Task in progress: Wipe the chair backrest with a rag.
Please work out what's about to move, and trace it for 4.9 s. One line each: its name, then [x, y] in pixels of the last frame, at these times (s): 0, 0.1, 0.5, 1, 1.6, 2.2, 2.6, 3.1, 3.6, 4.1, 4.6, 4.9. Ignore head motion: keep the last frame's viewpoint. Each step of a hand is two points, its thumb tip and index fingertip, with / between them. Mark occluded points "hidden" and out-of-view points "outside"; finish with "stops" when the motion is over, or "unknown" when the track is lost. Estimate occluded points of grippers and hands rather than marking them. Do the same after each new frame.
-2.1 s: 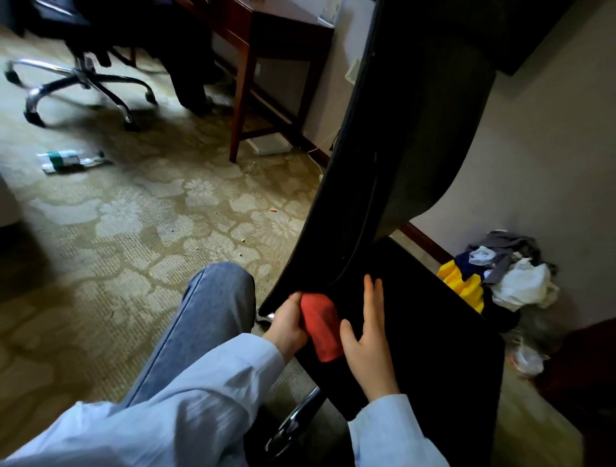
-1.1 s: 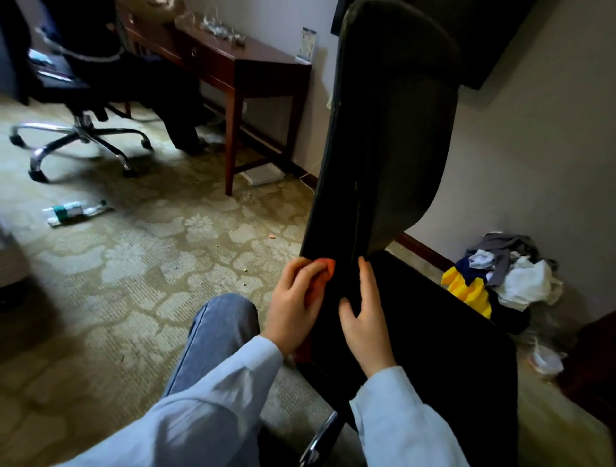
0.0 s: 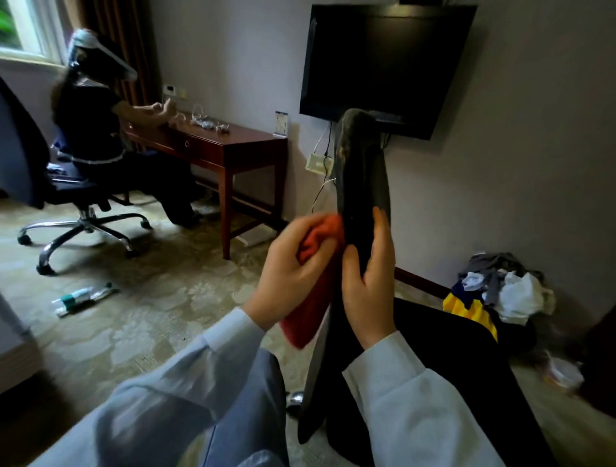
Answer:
red rag: [314, 289] [325, 257] [333, 242] [326, 215] [305, 197] [309, 210] [319, 203] [343, 216] [336, 161] [319, 166] [349, 141] [336, 121]
black swivel office chair: [371, 313] [368, 319] [369, 322] [371, 311] [362, 291] [362, 289] [362, 296] [353, 305] [361, 289] [384, 217] [450, 146] [448, 141]
left hand: [334, 240]/[337, 216] [353, 208]/[351, 183] [364, 172]/[364, 145] [385, 153]/[387, 138] [358, 145]/[376, 138] [349, 158]/[364, 151] [355, 137]/[366, 131] [399, 151]/[410, 133] [359, 89]/[369, 78] [358, 114]/[365, 106] [398, 128]/[406, 135] [371, 102]/[371, 109]
right hand: [349, 240]/[374, 201] [362, 231]/[384, 190] [374, 214]/[404, 166] [355, 214]/[388, 159] [352, 211]/[380, 156] [354, 213]/[386, 158] [359, 215]/[389, 164] [386, 227]/[419, 179] [395, 204]/[425, 149] [414, 180]/[393, 171] [394, 170]/[390, 137] [398, 158]/[385, 147]

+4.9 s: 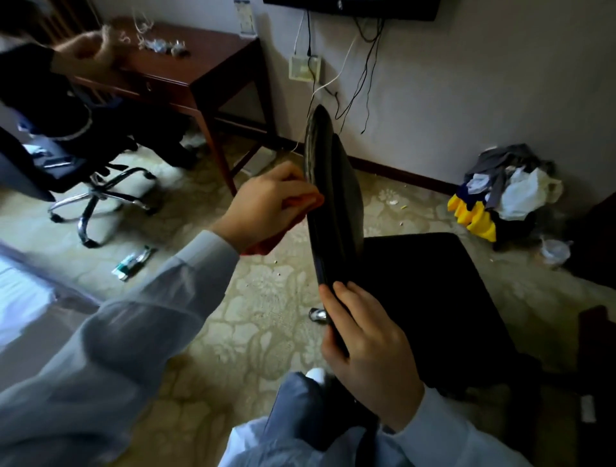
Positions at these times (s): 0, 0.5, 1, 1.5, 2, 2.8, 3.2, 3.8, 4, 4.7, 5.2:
red rag: [285, 224] [292, 254] [258, 238] [277, 194] [275, 207] [282, 192] [288, 168] [290, 187] [283, 203] [285, 213] [288, 217]
black swivel office chair: [375, 279] [370, 273] [362, 248] [345, 227] [351, 216] [356, 206] [353, 208] [353, 222] [349, 222] [358, 275] [373, 342]
left hand: [314, 200]/[318, 190] [322, 233]/[329, 224] [292, 199]/[302, 189] [305, 163]/[311, 155] [309, 189]/[319, 183] [316, 175]/[324, 168] [314, 132]/[320, 129] [316, 178]/[323, 165] [313, 177]/[320, 172] [313, 173]/[319, 169] [301, 166]/[307, 162]
right hand: [331, 318]/[324, 286] [335, 319]/[326, 291] [288, 245]/[311, 194] [305, 248]/[315, 203] [287, 229]/[327, 184] [298, 223]/[325, 178] [300, 220]/[314, 178] [321, 275]/[325, 224] [317, 250]/[325, 218] [314, 229]/[299, 177] [326, 242]/[302, 197]

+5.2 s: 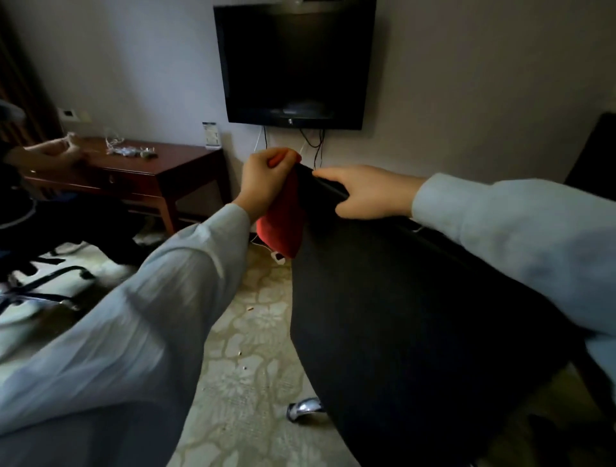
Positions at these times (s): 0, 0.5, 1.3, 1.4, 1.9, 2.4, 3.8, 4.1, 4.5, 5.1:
red rag: [282, 214] [287, 242] [346, 286] [327, 282] [357, 286] [324, 301] outside [601, 353] outside outside
black swivel office chair: [404, 318] [445, 375] [474, 387] [480, 385] [466, 377] [465, 388] [560, 397] [565, 402] [581, 391] [569, 403]
left hand: [295, 154]/[300, 153] [313, 178]/[314, 170] [371, 207]/[368, 194] [340, 197]/[336, 186] [389, 204]/[384, 191] [347, 215]/[354, 198] outside outside outside outside
right hand: [334, 204]/[303, 168] [436, 251]/[383, 207] [433, 244]/[424, 203] [434, 242]/[427, 199] [405, 246]/[400, 204] [462, 255]/[448, 226] outside outside outside outside

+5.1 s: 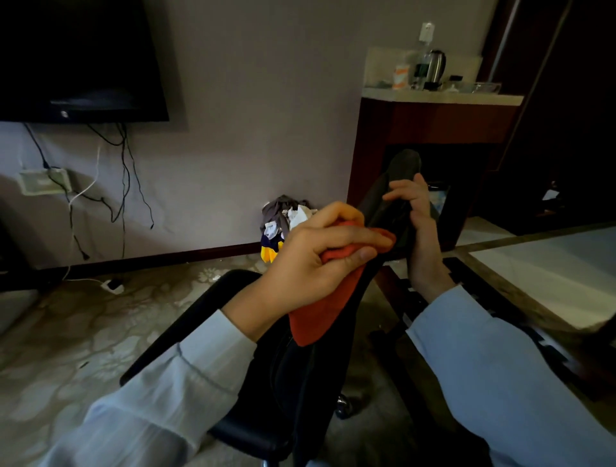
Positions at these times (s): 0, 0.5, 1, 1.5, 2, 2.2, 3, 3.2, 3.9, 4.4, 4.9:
red rag: [329, 294] [315, 321] [313, 419] [319, 366] [300, 390] [303, 353] [104, 324] [65, 315] outside [113, 294] [10, 243]
black swivel office chair: [313, 337] [300, 353] [285, 342] [280, 343] [293, 347] [293, 350] [284, 363] [281, 351] [220, 350] [208, 348] [180, 342]
left hand: [373, 245]/[386, 232] [337, 259]/[350, 242] [309, 354]/[315, 344] [313, 307]/[321, 300] [295, 333]/[301, 322] [289, 290]/[292, 278] [75, 307]/[49, 309] [45, 275]/[38, 276] outside [112, 247]/[95, 231] outside
right hand: [405, 202]/[379, 193] [377, 224]/[356, 219] [343, 256]/[357, 224] [334, 266]/[346, 233] [334, 272]/[350, 233] [320, 278]/[333, 238] [278, 232]/[286, 191] [234, 231]/[258, 212] [201, 233]/[180, 187] [131, 232]/[119, 184] [151, 270]/[96, 204]

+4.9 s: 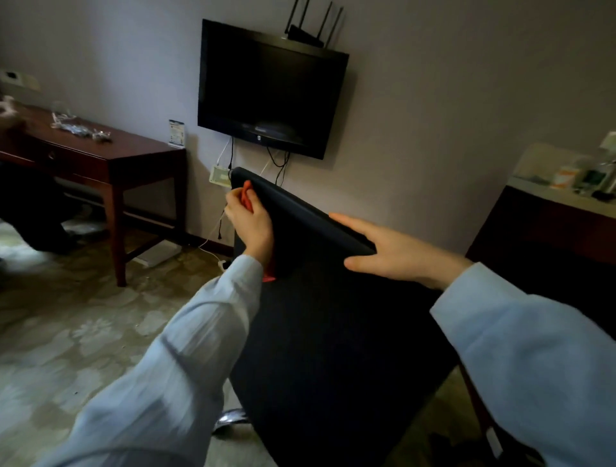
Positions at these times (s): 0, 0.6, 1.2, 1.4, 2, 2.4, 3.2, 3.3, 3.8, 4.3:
red rag: [252, 214] [330, 264] [279, 220] [348, 280] [368, 272] [386, 343] [374, 342] [372, 336] [314, 314] [358, 335]
black swivel office chair: [337, 318] [314, 308] [320, 318] [317, 325] [334, 339] [331, 333] [323, 333] [320, 331] [318, 326] [325, 333]
left hand: [249, 187]/[248, 188] [344, 252]/[345, 240] [285, 208]/[285, 206] [362, 268]/[364, 252] [382, 253]/[379, 240] [445, 330]/[451, 320] [398, 333]/[391, 313] [391, 325]/[383, 306] [299, 266]/[296, 258] [374, 321]/[372, 298]
right hand: [341, 262]/[325, 210] [321, 207]/[305, 208] [332, 215]/[318, 217] [342, 217]/[328, 218] [435, 262]/[392, 259] [458, 275]/[395, 266] [400, 302]/[400, 272] [395, 307]/[410, 274] [365, 303]/[355, 273] [408, 334]/[414, 292]

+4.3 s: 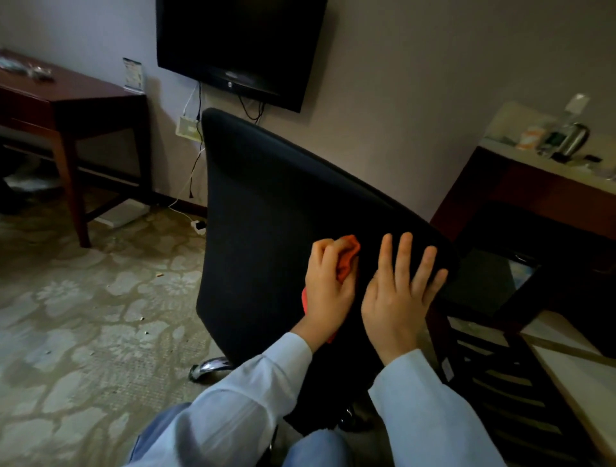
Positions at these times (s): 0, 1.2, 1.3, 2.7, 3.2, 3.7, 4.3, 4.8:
red rag: [339, 272] [319, 279] [311, 282] [222, 211] [294, 262] [241, 226] [296, 258] [294, 261]
black swivel office chair: [308, 270] [328, 274] [328, 280] [351, 278] [349, 277] [350, 279] [340, 264] [339, 268]
left hand: [355, 258]/[353, 237] [328, 253]/[330, 233] [319, 249]/[316, 232] [231, 195]/[222, 184] [310, 250]/[311, 226] [253, 204]/[241, 191] [322, 239]/[313, 214] [314, 243]/[309, 220]
right hand: [385, 270]/[394, 229] [332, 265]/[328, 235] [330, 269]/[326, 236] [306, 272]/[285, 259] [346, 274]/[327, 261] [375, 273]/[358, 243] [359, 263]/[343, 230] [356, 283]/[338, 259]

